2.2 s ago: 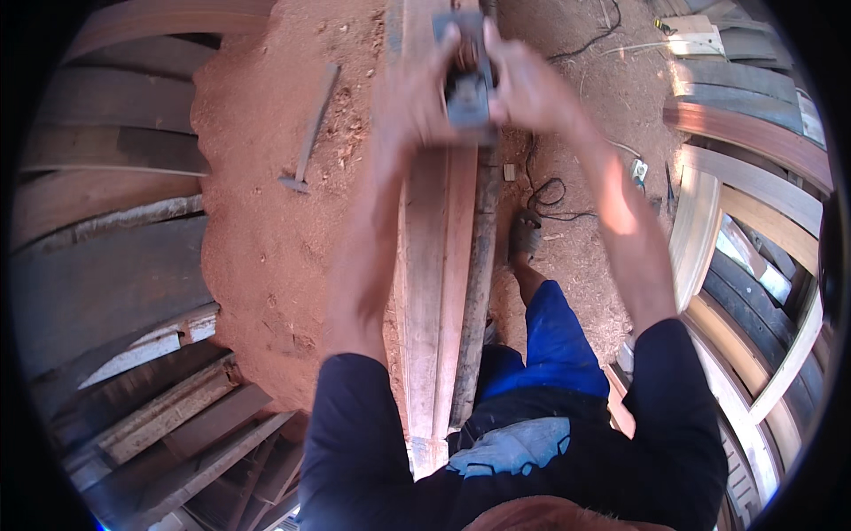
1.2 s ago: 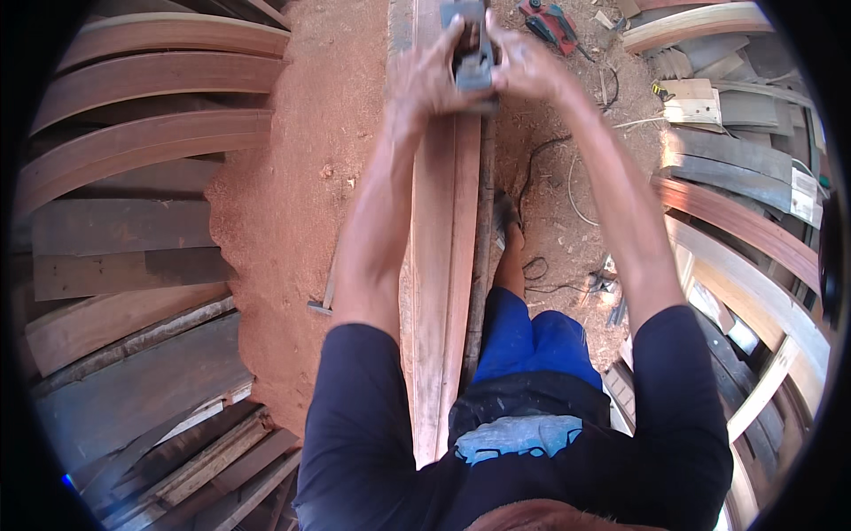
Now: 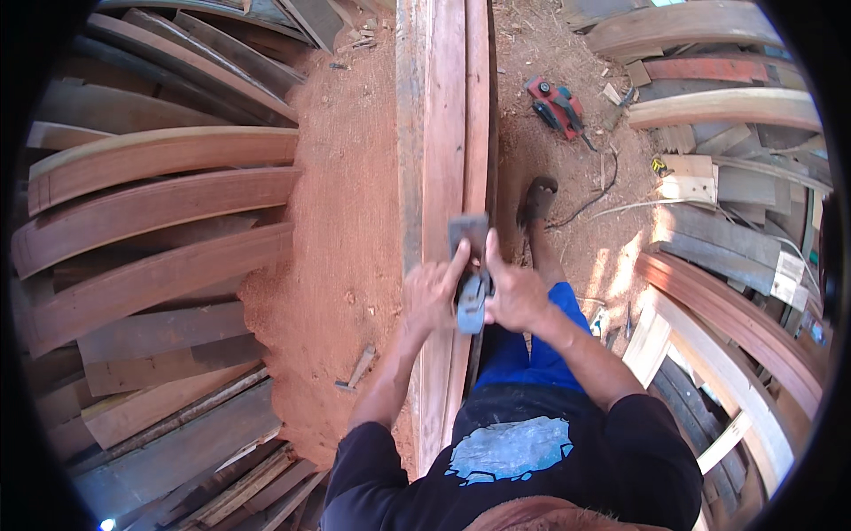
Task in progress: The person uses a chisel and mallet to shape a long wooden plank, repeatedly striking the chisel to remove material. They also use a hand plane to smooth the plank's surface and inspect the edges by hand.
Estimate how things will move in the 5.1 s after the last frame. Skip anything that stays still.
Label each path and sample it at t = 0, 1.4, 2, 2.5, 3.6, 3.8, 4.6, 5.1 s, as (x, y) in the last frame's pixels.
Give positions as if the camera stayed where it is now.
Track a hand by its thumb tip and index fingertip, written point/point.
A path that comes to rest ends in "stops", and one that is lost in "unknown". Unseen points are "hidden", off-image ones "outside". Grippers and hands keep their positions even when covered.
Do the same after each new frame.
dark hand plane: (469, 272) outside (469, 44) (474, 43) (623, 172) (632, 166) (631, 147) (631, 147)
left hand: (490, 314)/(464, 238) (488, 7)/outside (488, 28)/outside (499, 38)/outside outside/(386, 0) outside outside outside
right hand: (493, 303)/(500, 226) outside (491, 36)/outside (504, 42)/(473, 3) (636, 155)/(635, 175) (647, 152)/(645, 166) (620, 199)/(611, 203) (600, 319)/(591, 324)

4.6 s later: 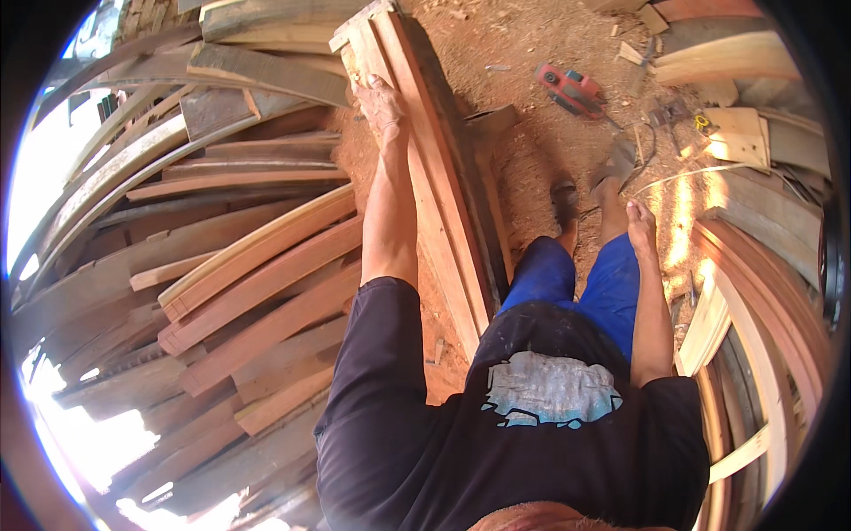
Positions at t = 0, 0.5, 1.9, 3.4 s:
wooden-handled chisel: hidden (705, 302) (679, 277) (506, 190)
left hand: (371, 77)/(354, 85) (361, 71)/(326, 63) (573, 302)/(575, 284) (498, 223)/(456, 200)
right hand: (631, 200)/(629, 200) (630, 308)/(626, 310) (681, 286)/(687, 282) (486, 227)/(471, 209)

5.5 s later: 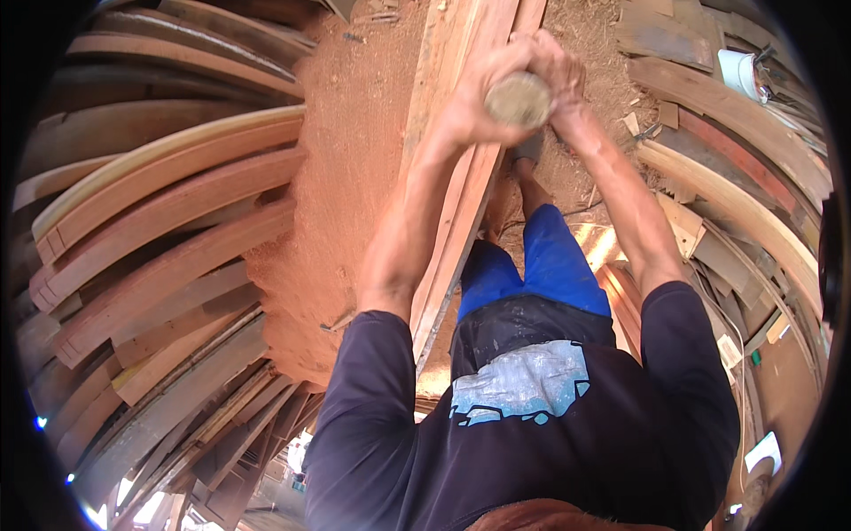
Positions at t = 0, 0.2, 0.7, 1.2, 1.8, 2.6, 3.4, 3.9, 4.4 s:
wooden-handled chisel: (519, 98) (450, 297) (478, 196) (473, 244) (460, 286) (462, 270) (427, 310) (425, 345) (418, 366)
left hand: (542, 114)/(538, 95) (477, 297)/(466, 295) (499, 230)/(491, 215) (491, 273)/(489, 254) (469, 310)/(464, 303) (471, 310)/(466, 300) (448, 330)/(438, 326) (442, 366)/(431, 357) (423, 382)/(417, 383)
right hand: (513, 67)/(512, 51) (456, 239)/(463, 219) (469, 164)/(473, 150) (472, 202)/(476, 193) (462, 233)/(454, 229) (468, 227)/(467, 224) (435, 276)/(443, 277) (425, 320)/(420, 318) (415, 335)/(423, 330)

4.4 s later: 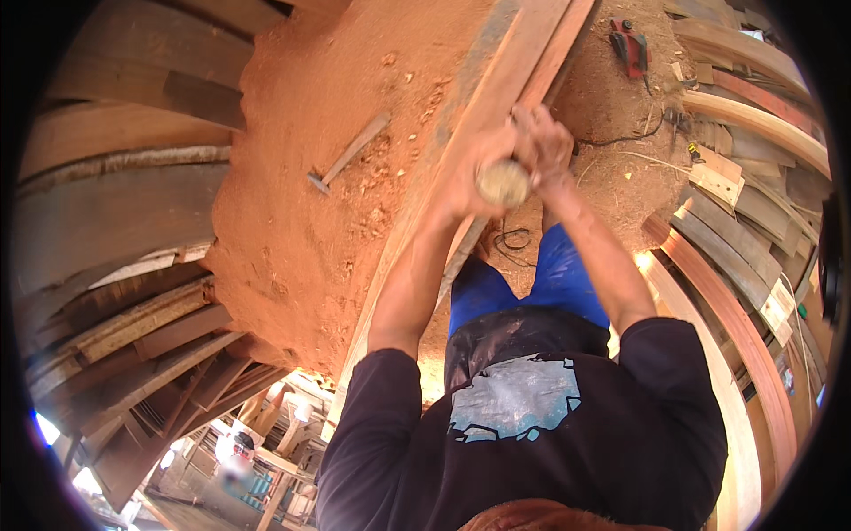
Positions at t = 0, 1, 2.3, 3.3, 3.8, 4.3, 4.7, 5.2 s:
wooden-handled chisel: (505, 175) (424, 311) (387, 361) (396, 331) (396, 337) (367, 396) (354, 402) (361, 392)
left hand: (532, 182)/(524, 174) (455, 312)/(447, 310) (409, 367)/(401, 367) (414, 347)/(404, 346) (408, 364)/(398, 361) (376, 408)/(366, 408) (365, 412)/(357, 413) (369, 406)/(361, 405)
right hand: (501, 130)/(518, 120) (434, 268)/(439, 258) (400, 327)/(404, 322) (412, 295)/(420, 293) (411, 314)/(410, 312) (378, 372)/(377, 370) (367, 371)/(373, 370) (375, 372)/(377, 372)

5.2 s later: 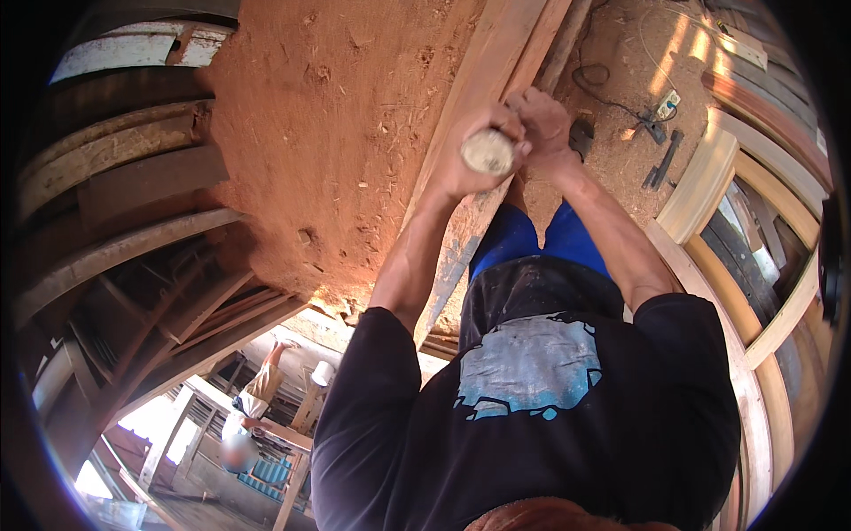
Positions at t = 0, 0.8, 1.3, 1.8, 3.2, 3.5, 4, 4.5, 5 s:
wooden-handled chisel: (489, 149) (546, 210) (603, 74) (611, 52) (503, 22) (514, 65) (484, 179) (526, 58) (555, 34)
long reddish grooved plank: (508, 60) (508, 60) outside outside outside stops
left hand: (525, 148)/(514, 136) (565, 267)/(581, 248) (499, 156)/(446, 108) (552, 188)/(502, 138) (557, 9)/outside (550, 38)/(504, 26) (505, 167)/(466, 163) (560, 46)/(520, 34) (581, 17)/(544, 3)
right hand: (506, 121)/(514, 112) (544, 180)/(517, 187) (593, 55)/(590, 65) (599, 22)/(600, 36) (468, 5)/(452, 22) (485, 102)/(459, 101) (470, 212)/(455, 210) (506, 111)/(492, 110) (526, 79)/(513, 78)

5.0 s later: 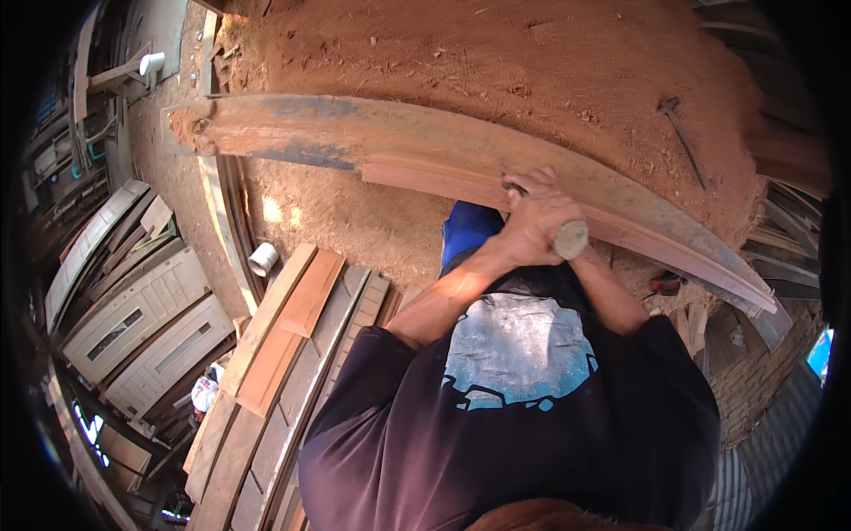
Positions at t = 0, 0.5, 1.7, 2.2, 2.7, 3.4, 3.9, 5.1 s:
wooden-handled chisel: (552, 223) (614, 196) (699, 278) (710, 285) (700, 267) (744, 302) (742, 293) (772, 312)
long reddish grooved plank: (592, 223) (592, 223) (601, 224) (604, 225) (612, 222) (663, 255) (670, 253) (704, 268)
left hand: (568, 248)/(575, 225) (642, 218)/(633, 182) (528, 214)/(534, 184) (518, 207)/(518, 188) (526, 210)/(528, 184) (655, 256)/(667, 242) (651, 253)/(664, 241) (713, 281)/(724, 265)
right hand: (509, 192)/(508, 180) (580, 195)/(578, 183) (687, 251)/(689, 246) (697, 263)/(701, 256) (688, 253)/(686, 247) (738, 283)/(739, 278) (740, 282)/(738, 275) (770, 301)/(768, 296)

